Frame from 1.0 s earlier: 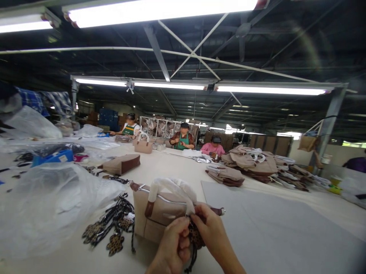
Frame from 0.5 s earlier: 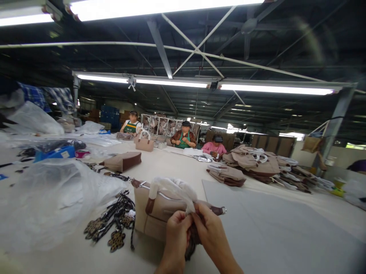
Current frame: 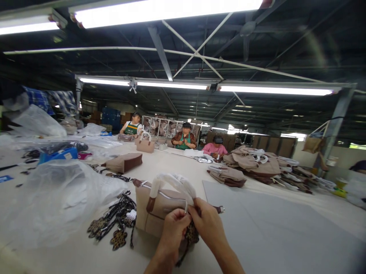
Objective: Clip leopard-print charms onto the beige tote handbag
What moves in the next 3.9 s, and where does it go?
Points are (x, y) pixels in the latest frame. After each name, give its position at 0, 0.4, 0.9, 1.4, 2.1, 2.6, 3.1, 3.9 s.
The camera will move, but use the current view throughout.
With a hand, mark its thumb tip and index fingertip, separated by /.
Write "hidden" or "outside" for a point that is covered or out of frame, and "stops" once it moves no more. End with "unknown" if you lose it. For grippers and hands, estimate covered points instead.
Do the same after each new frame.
beige tote handbag with wrapped handles: (160, 213) (161, 210) (159, 211) (157, 209) (161, 212) (166, 220) stops
leopard-print charm with ring and cord: (190, 234) (190, 231) (190, 232) (187, 230) (178, 223) (182, 230) (184, 233) (182, 236)
right hand: (192, 206)/(195, 214) (197, 213)/(193, 214) (189, 212)/(186, 218) (191, 209)/(188, 217) (192, 216)/(187, 218) (197, 204)/(197, 211) (198, 208)/(196, 218) (198, 210)/(197, 222)

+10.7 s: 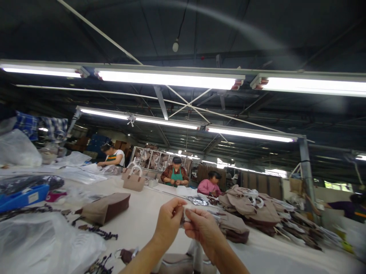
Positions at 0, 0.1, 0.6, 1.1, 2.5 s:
beige tote handbag with wrapped handles: (174, 264) (175, 265) (176, 264) (177, 265) (182, 257)
left hand: (183, 207)/(186, 208) (183, 208)/(186, 210) (181, 209)/(184, 212) (181, 208)/(182, 214) (179, 217)/(184, 224)

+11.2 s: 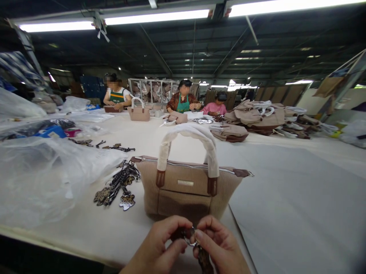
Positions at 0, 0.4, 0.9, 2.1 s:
leopard-print charm with ring and cord: (198, 250) (193, 246) (194, 248) (187, 241)
left hand: (186, 243)/(193, 232) (179, 233)/(183, 233) (178, 232)/(184, 232) (188, 231)/(184, 238)
right hand: (196, 230)/(199, 235) (194, 235)/(195, 232) (193, 232)/(196, 232) (192, 239)/(185, 243)

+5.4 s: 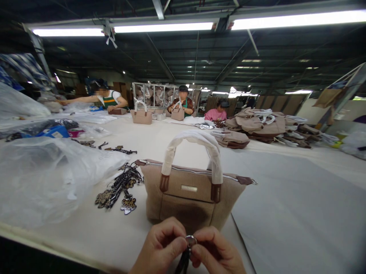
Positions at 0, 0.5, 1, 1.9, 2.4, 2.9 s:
leopard-print charm with ring and cord: (186, 255) (191, 243) (190, 246) (192, 244) (194, 255) (197, 255)
left hand: (190, 241)/(186, 253) (191, 249)/(197, 251) (183, 249)/(197, 238) (192, 248)/(189, 238) (193, 236)/(185, 240) (191, 234)/(188, 247)

